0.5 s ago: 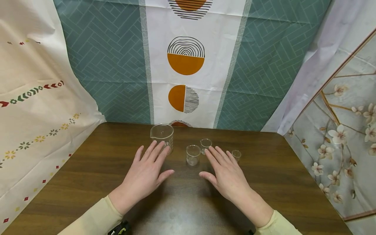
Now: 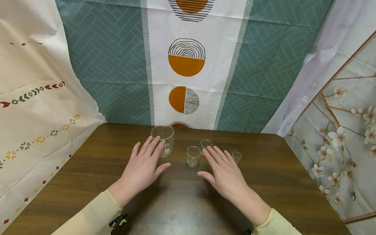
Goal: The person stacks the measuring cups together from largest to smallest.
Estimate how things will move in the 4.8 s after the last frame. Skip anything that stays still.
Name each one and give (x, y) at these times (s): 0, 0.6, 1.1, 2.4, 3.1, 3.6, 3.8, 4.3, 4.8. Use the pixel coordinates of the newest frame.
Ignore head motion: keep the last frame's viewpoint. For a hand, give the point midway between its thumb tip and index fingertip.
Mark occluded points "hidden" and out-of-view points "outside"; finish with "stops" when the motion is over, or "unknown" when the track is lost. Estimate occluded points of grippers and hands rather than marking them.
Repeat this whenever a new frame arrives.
large glass beaker: (163, 140) (163, 140) (163, 140) (163, 144) (165, 149) (167, 152) (167, 153) (169, 155) (170, 158)
left hand: (164, 154) (162, 147) (161, 146) (162, 153) (162, 158) (165, 162) (165, 164) unknown

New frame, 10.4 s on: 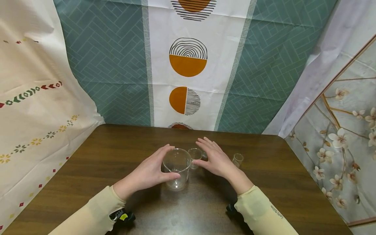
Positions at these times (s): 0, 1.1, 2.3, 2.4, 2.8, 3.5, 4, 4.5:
medium glass beaker: (195, 158) (195, 158) (196, 160) (196, 160) (195, 159) (195, 158) (196, 156) (199, 152)

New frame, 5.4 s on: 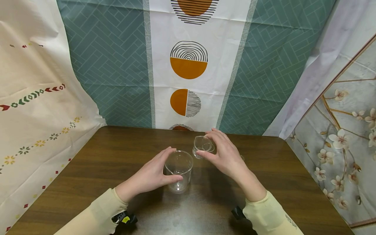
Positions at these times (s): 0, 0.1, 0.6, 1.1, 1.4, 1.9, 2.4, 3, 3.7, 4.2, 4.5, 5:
medium glass beaker: (202, 148) (202, 147) (199, 148) (193, 153) (190, 155) (186, 159) (184, 162) (184, 164) (183, 165) (182, 166) stops
right hand: (198, 146) (198, 146) (196, 148) (190, 153) (187, 156) (183, 160) (181, 162) (181, 162) (180, 163) (179, 164) stops

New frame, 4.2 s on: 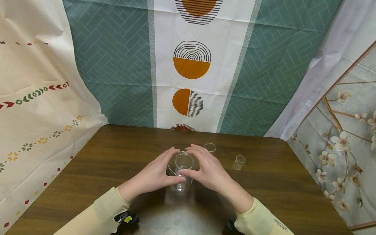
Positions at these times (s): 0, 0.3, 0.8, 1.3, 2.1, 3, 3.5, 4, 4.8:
medium glass beaker: (184, 166) (182, 166) (182, 167) (181, 168) (180, 173) (179, 176) stops
right hand: (181, 164) (179, 164) (179, 163) (178, 165) (179, 169) stops

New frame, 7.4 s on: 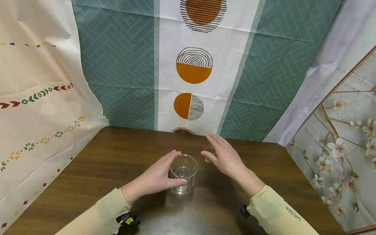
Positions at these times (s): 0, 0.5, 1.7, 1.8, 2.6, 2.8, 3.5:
right hand: (202, 144) (206, 145) (208, 147) (208, 147) (209, 150) stops

